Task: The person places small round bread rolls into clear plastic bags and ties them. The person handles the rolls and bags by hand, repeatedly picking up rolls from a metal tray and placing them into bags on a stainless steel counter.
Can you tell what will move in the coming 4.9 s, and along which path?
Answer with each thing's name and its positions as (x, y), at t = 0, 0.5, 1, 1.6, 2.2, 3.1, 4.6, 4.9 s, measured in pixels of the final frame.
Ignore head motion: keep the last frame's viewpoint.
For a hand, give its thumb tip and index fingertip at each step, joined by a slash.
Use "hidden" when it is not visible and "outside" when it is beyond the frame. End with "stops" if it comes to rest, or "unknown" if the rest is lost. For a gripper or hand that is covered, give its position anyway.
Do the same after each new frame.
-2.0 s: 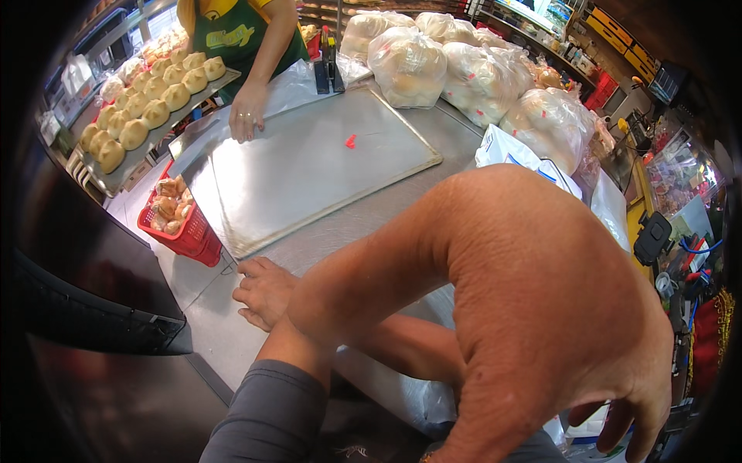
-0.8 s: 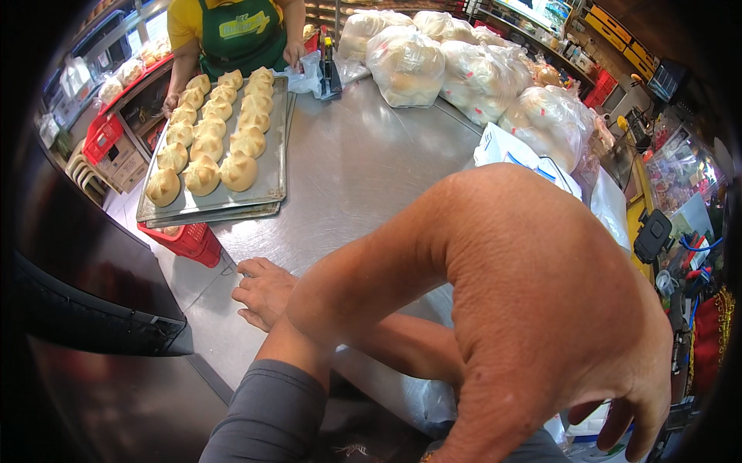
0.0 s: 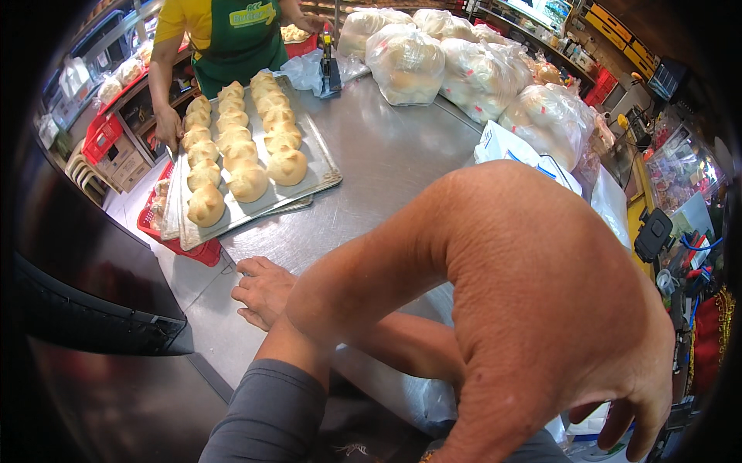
crumpled translucent plastic bag: (425, 391) (425, 391) (425, 391) (425, 391) (425, 391) hidden (479, 363) (476, 363)
left hand: (255, 286)/(242, 275) (264, 279)/(250, 276) (267, 276)/(250, 276) (271, 270)/(251, 267) (278, 266)/(257, 257) (432, 189)/(425, 162) (424, 297)/(437, 254) (477, 338)/(502, 291)
right hand: (389, 293)/(383, 272) (431, 303)/(426, 283) (434, 305)/(429, 284) (362, 300)/(350, 279) (272, 293)/(256, 279) (466, 258)/(467, 228) (532, 383)/(543, 363) (525, 390)/(536, 376)

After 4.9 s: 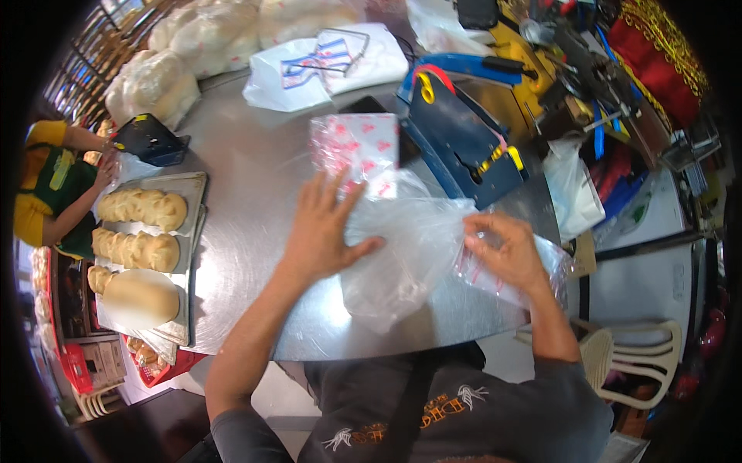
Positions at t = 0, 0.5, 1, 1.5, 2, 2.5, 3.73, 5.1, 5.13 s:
black-framed eyeglasses: (333, 56) (333, 56) (333, 56) (309, 63) (358, 37) (334, 71) (342, 72) stops
stack of white bags with blue print: (325, 66) (325, 66) (325, 66) (325, 66) (316, 67) (254, 141) (271, 140) (273, 133) (273, 133)
red-printed pack of clear bags: hidden hidden hidden hidden hidden (267, 150) (268, 125) stops
crumpled translucent plastic bag: (400, 255) (404, 273) (408, 287) stops
left hand: (374, 237)/(356, 180) (378, 236)/(375, 206) (380, 237)/(384, 212) (362, 218)/(361, 192) (301, 106)/(301, 98) (259, 188)/(263, 171) (278, 118)/(252, 111) (271, 121)/(283, 126) (266, 123)/(279, 127)
right hand: (468, 244)/(468, 223) (353, 201)/(346, 177) (323, 108)/(326, 78) (319, 85)/(325, 83) (368, 47)/(361, 57) (325, 83)/(333, 70) (281, 117)/(289, 115) (278, 130)/(278, 114) (279, 133)/(278, 114)

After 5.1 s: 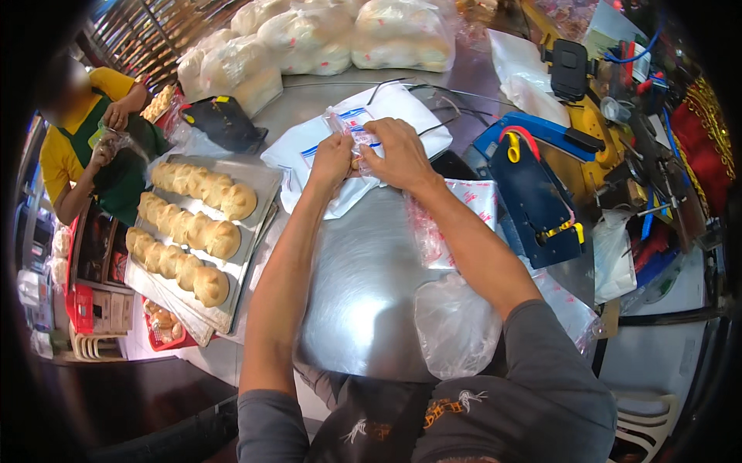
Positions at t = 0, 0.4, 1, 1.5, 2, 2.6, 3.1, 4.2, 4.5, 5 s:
red-printed pack of clear bags: (352, 139) (349, 135) (335, 134) (310, 182) (331, 259) (303, 285) (306, 282) (323, 208) (338, 184) (334, 195)
left hand: (350, 133)/(361, 141) (346, 130)/(349, 143) (314, 103)/(323, 119) (251, 142)/(275, 134) (300, 279)/(284, 261) (320, 302)/(316, 297) (368, 318)/(364, 311) (359, 238)/(358, 235) (357, 215)/(356, 206) (344, 234)/(344, 214)
right hand: (364, 148)/(366, 130) (357, 167)/(362, 154) (352, 183)/(357, 178) (374, 142)/(370, 134) (347, 206)/(358, 180) (344, 303)/(344, 298) (348, 299)/(358, 298) (329, 159)/(314, 118) (353, 277)/(347, 258) (358, 279)/(353, 263)

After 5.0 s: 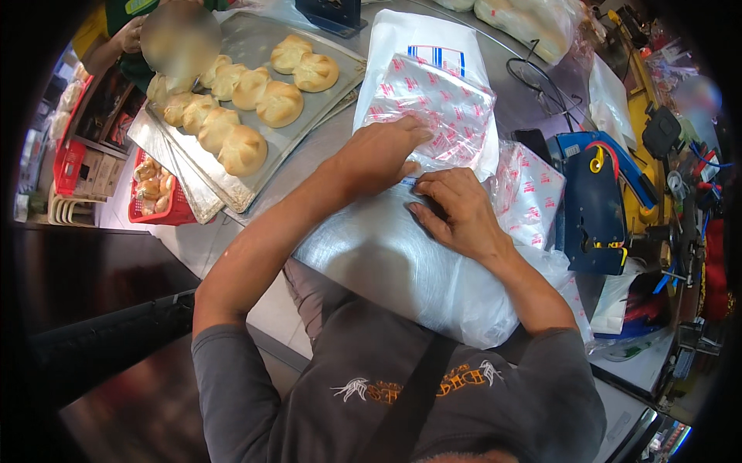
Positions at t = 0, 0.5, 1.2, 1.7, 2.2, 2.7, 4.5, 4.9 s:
red-printed pack of clear bags: (431, 116) (441, 111) (430, 109) (445, 75) stops
clear plastic bag: hidden hidden (439, 134) (298, 139) (376, 180) (352, 182) (386, 192) (395, 132)
pair of joined bread rolls: (233, 142) (233, 142) (233, 142) (233, 142) (233, 142) (233, 142) (310, 159) (404, 178)
left hand: (415, 158)/(424, 139) (421, 138)/(413, 129) (433, 170)/(420, 163) (251, 189)/(260, 195) (354, 187)/(365, 201) (319, 214)/(325, 198) (376, 178)/(378, 153) (370, 169)/(393, 129)
right hand: (416, 209)/(420, 191) (409, 214)/(413, 194) (421, 159)/(422, 139) (419, 110)/(435, 79) (377, 194)/(377, 188) (372, 174)/(379, 181) (260, 174)/(246, 127) (424, 195)/(395, 148)

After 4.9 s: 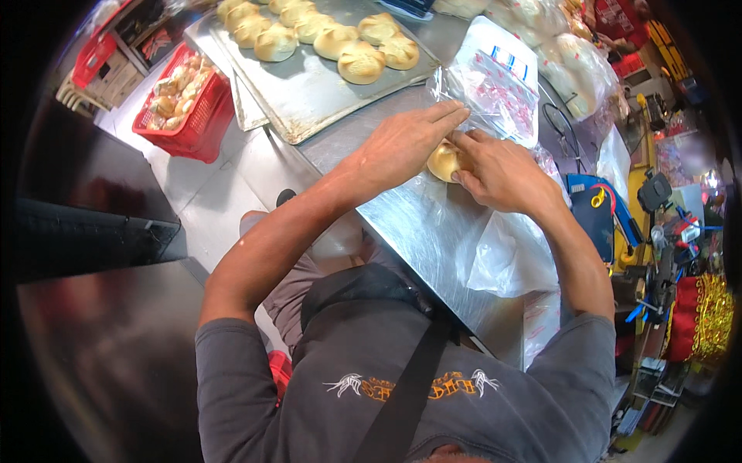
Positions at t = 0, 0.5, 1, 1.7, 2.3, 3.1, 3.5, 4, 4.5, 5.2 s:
clear plastic bag: (461, 116) (456, 121) (444, 121) (437, 145) (424, 138) (437, 126) (448, 126) (496, 169) (498, 138) (496, 124)
pair of joined bread rolls: (446, 160) (463, 180) (464, 144) (446, 144) (440, 148) (446, 129) (441, 121) (460, 124) (482, 127) (474, 124)
pair of joined bread rolls: (390, 43) (390, 43) (390, 43) (390, 43) (388, 41) (517, 170) (500, 183) (540, 178) (526, 142) (515, 141)
left hand: (427, 139)/(461, 113) (423, 162)/(472, 133) (455, 177)/(501, 138) (482, 186)/(502, 175) (461, 213)/(467, 203) (473, 163)/(500, 130) (480, 168)/(508, 142) (515, 165)/(534, 136) (543, 124)/(545, 84) (490, 82)/(476, 79)
right hand: (464, 177)/(450, 131) (474, 148)/(460, 139) (484, 167)/(471, 141) (512, 168)/(508, 157) (365, 45)/(395, 19) (499, 190)/(526, 144) (484, 204)/(513, 155) (509, 190)/(542, 143) (522, 141)/(525, 102) (515, 92)/(531, 55)

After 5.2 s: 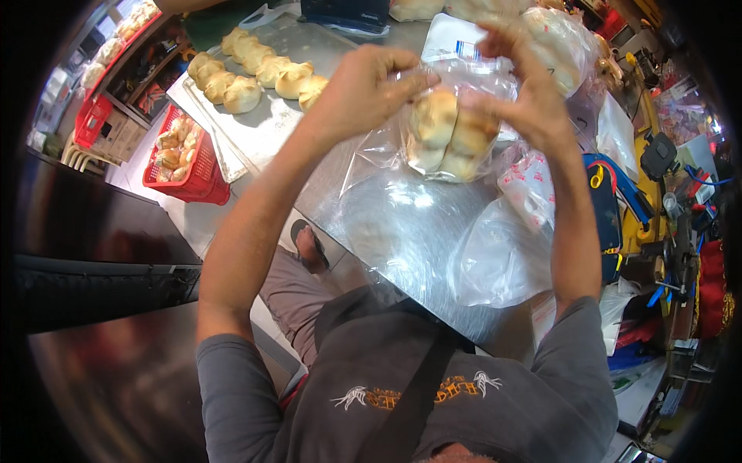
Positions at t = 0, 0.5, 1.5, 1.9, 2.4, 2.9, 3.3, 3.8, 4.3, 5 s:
clear plastic bag: (452, 127) (452, 131) (453, 133) (458, 123) (476, 152) (503, 180) (515, 263) (520, 291) (551, 256) (522, 151)
pair of joined bread rolls: (430, 133) (433, 128) (455, 160) (440, 117) (467, 137) (486, 168) (507, 266) (503, 292) (510, 220) (509, 152)
pair of joined bread rolls: (470, 141) (468, 141) (486, 148) (493, 150) (504, 183) (532, 204) (522, 290) (521, 304) (534, 231) (537, 144)
left hand: (435, 85)/(425, 86) (456, 141)/(442, 102) (473, 151)/(478, 118) (402, 77)/(444, 73) (423, 89)/(471, 93) (451, 106)/(492, 113) (545, 174)/(562, 228) (543, 313)/(558, 285) (574, 267)/(579, 228) (553, 195)/(560, 185)
right hand: (459, 88)/(470, 43) (457, 94)/(452, 85) (416, 84)/(424, 79) (498, 188)/(503, 103) (501, 190)/(519, 128) (526, 206)/(545, 160) (550, 272)/(562, 249) (576, 293)/(584, 286) (602, 260)/(597, 258) (610, 250)/(615, 226)

